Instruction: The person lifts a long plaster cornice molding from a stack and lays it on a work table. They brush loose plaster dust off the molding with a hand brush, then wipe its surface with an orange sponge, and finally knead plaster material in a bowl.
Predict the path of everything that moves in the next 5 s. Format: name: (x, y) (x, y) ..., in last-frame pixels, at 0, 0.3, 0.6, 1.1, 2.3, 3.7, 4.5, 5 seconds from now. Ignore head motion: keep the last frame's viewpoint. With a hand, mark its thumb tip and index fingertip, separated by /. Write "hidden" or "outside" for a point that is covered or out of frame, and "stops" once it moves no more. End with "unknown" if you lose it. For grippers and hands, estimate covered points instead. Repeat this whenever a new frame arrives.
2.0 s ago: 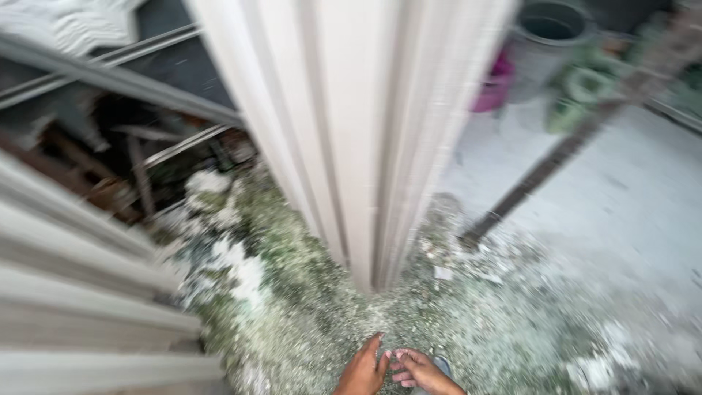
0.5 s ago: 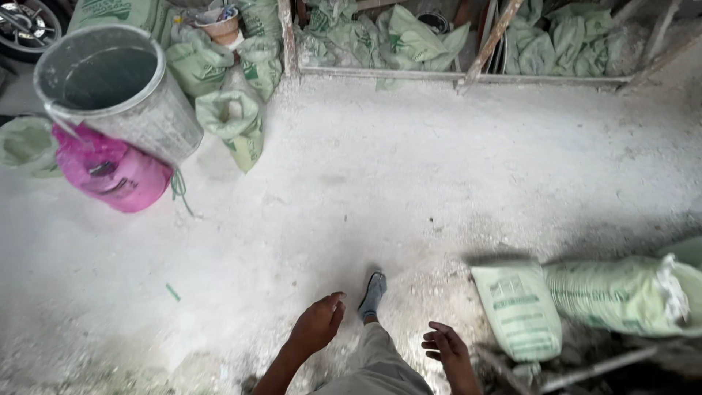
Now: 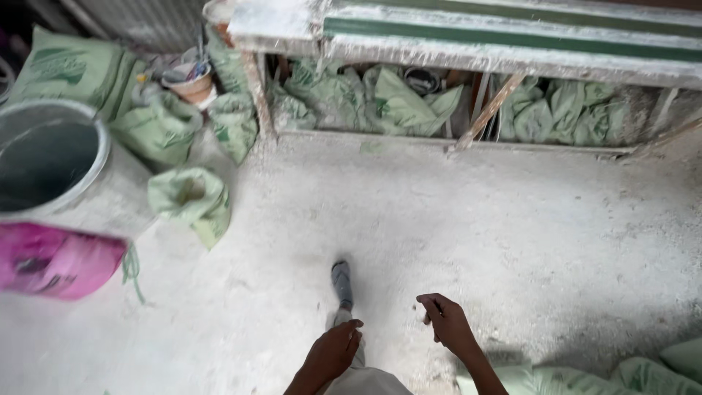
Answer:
long brown cornice mold: (614, 3) (614, 3) (614, 3) (614, 3) outside outside outside outside
long olive green cornice mold: (526, 14) (526, 14) (526, 14) (526, 14) (526, 14) (526, 14) (486, 51) (479, 83)
left hand: (359, 336)/(360, 328) (383, 219)/(384, 215) (397, 130)/(397, 127) (397, 66)/(395, 69) outside outside (318, 56)/(306, 57) unknown
right hand: (428, 302)/(422, 305) (425, 231)/(417, 232) (444, 185)/(438, 192) (460, 67)/(454, 72) (472, 30)/(467, 41) outside/(469, 3) (469, 61)/(467, 69) (473, 57)/(477, 66)

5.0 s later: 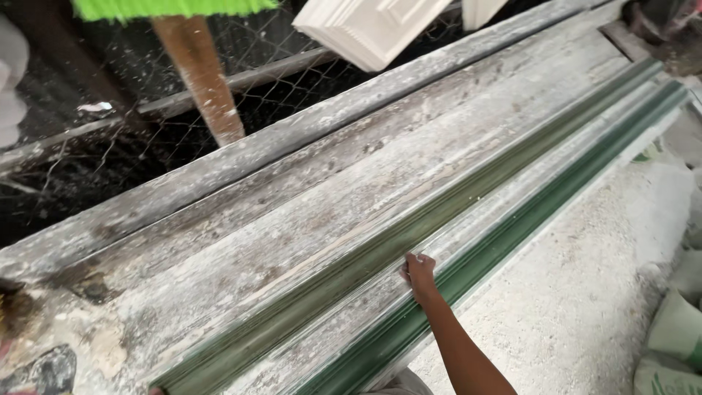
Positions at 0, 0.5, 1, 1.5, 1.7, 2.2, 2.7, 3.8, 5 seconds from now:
long olive green cornice mold: (411, 236) (405, 218) (380, 226) (420, 214) (400, 190) (375, 157) (388, 136) (379, 133) (379, 133)
long dark green cornice mold: (466, 269) (466, 269) (466, 269) (466, 269) (466, 269) (466, 269) (466, 269) (432, 302) (454, 237)
right hand: (408, 250)/(416, 252) (395, 216)/(395, 226) (381, 215)/(383, 221) (504, 140)/(511, 142) (496, 116)/(504, 114) (457, 100)/(464, 101) (444, 132)/(443, 143) (445, 285)/(463, 268) (405, 241)/(414, 242)

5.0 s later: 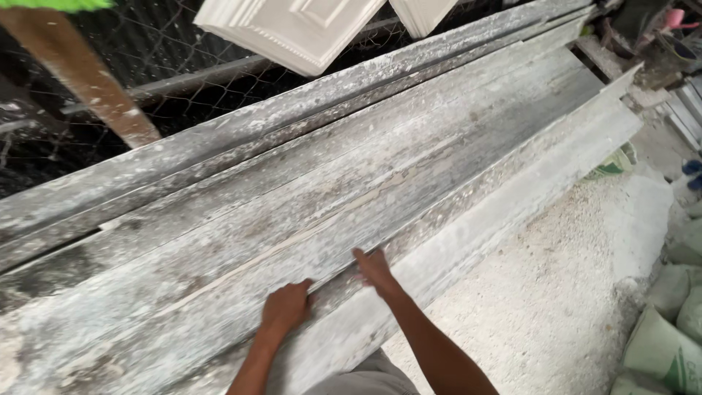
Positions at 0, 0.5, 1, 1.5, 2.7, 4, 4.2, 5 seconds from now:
long dark green cornice mold: (395, 247) (417, 234) (350, 134) (337, 142) (237, 192) stops
left hand: (315, 297)/(312, 284) (304, 340)/(309, 324) (237, 214)/(243, 202) (243, 194)/(239, 189) (203, 382)/(183, 366) outside/(8, 391) outside outside
right hand: (355, 251)/(369, 252) (497, 176)/(495, 188) (436, 101)/(441, 107) (422, 94)/(422, 101) (251, 331)/(231, 345) outside/(217, 372) outside/(211, 385) outside

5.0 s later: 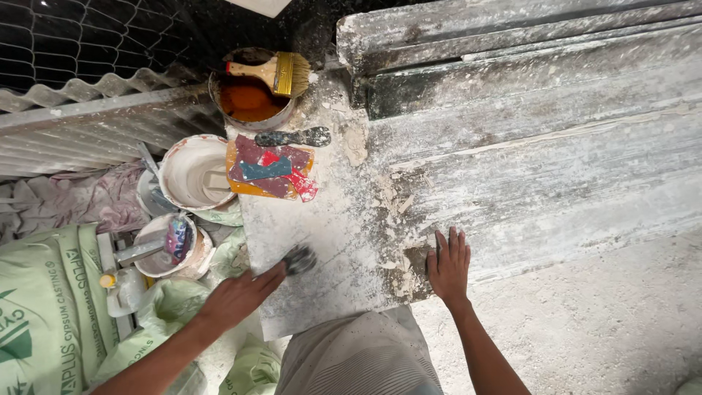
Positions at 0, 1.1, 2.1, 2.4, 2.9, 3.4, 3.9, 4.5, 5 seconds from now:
scraper with purple and yellow handle: (287, 266) (301, 234) (313, 171) (329, 170) (339, 158) (356, 172) (438, 163) (539, 136) (615, 123)
left hand: (252, 290)/(282, 270) (273, 257)/(295, 240) (286, 191)/(307, 182) (297, 192)/(318, 183) (298, 169)/(332, 169) (336, 193)/(354, 180) (407, 182)/(421, 171) (508, 152)/(505, 151) (566, 143)/(570, 139)
right hand: (431, 251)/(439, 231) (431, 254)/(440, 233) (450, 232)/(463, 215) (451, 233)/(464, 214) (450, 235)/(463, 217) (447, 236)/(460, 218) (495, 229)/(508, 213) (499, 226)/(515, 211) (633, 186)/(644, 174)

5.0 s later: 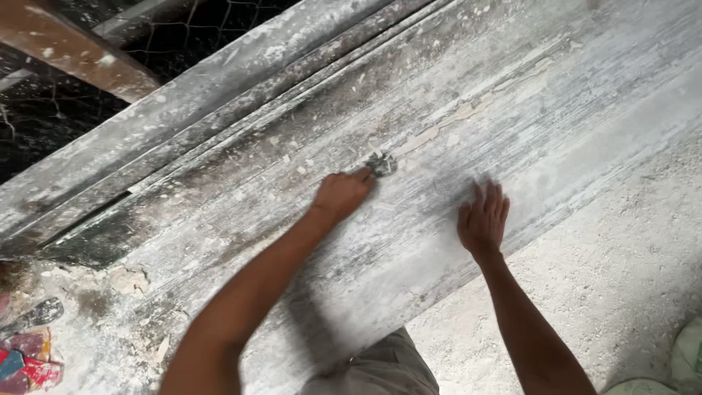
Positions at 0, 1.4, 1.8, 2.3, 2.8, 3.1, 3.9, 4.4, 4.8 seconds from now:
scraper with purple and yellow handle: (372, 170) (413, 148) (466, 101) (329, 307) outside outside outside outside outside
left hand: (358, 190)/(365, 182) (405, 164)/(412, 157) (460, 112)/(464, 109) (330, 337)/(324, 317) outside outside outside outside outside
right hand: (462, 202)/(475, 182) (458, 208)/(471, 188) (460, 206)/(472, 185) (471, 193)/(481, 172) (325, 335)/(323, 315) (325, 367)/(327, 343) (348, 386)/(354, 363) (346, 385)/(348, 367) (322, 379)/(325, 362)

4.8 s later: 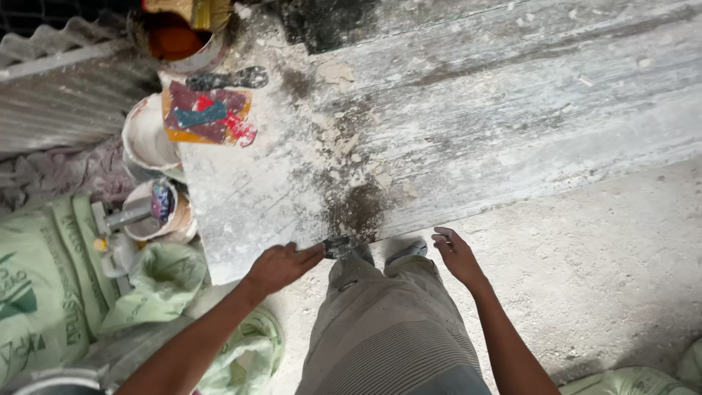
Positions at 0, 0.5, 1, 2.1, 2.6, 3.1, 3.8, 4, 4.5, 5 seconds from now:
scraper with purple and yellow handle: (329, 249) (419, 225) (337, 192) (423, 193) (470, 200) (578, 164) (519, 103) (586, 63) (606, 56) (691, 20)
left hand: (293, 263)/(322, 252) (402, 242)/(411, 232) (314, 210)/(330, 199) (400, 205)/(416, 196) (441, 213)/(458, 205) (554, 181)/(568, 172) (501, 127)/(512, 110) (575, 76)/(576, 74) (586, 73)/(603, 61) (674, 30)/(685, 23)
right hand: (439, 239)/(438, 230) (454, 247)/(454, 239) (473, 250)/(473, 242) (466, 251)/(465, 242) (488, 248)/(485, 241) (557, 220)/(548, 214) (601, 197)/(591, 190) (638, 190)/(629, 184) (664, 160)/(654, 154) outside

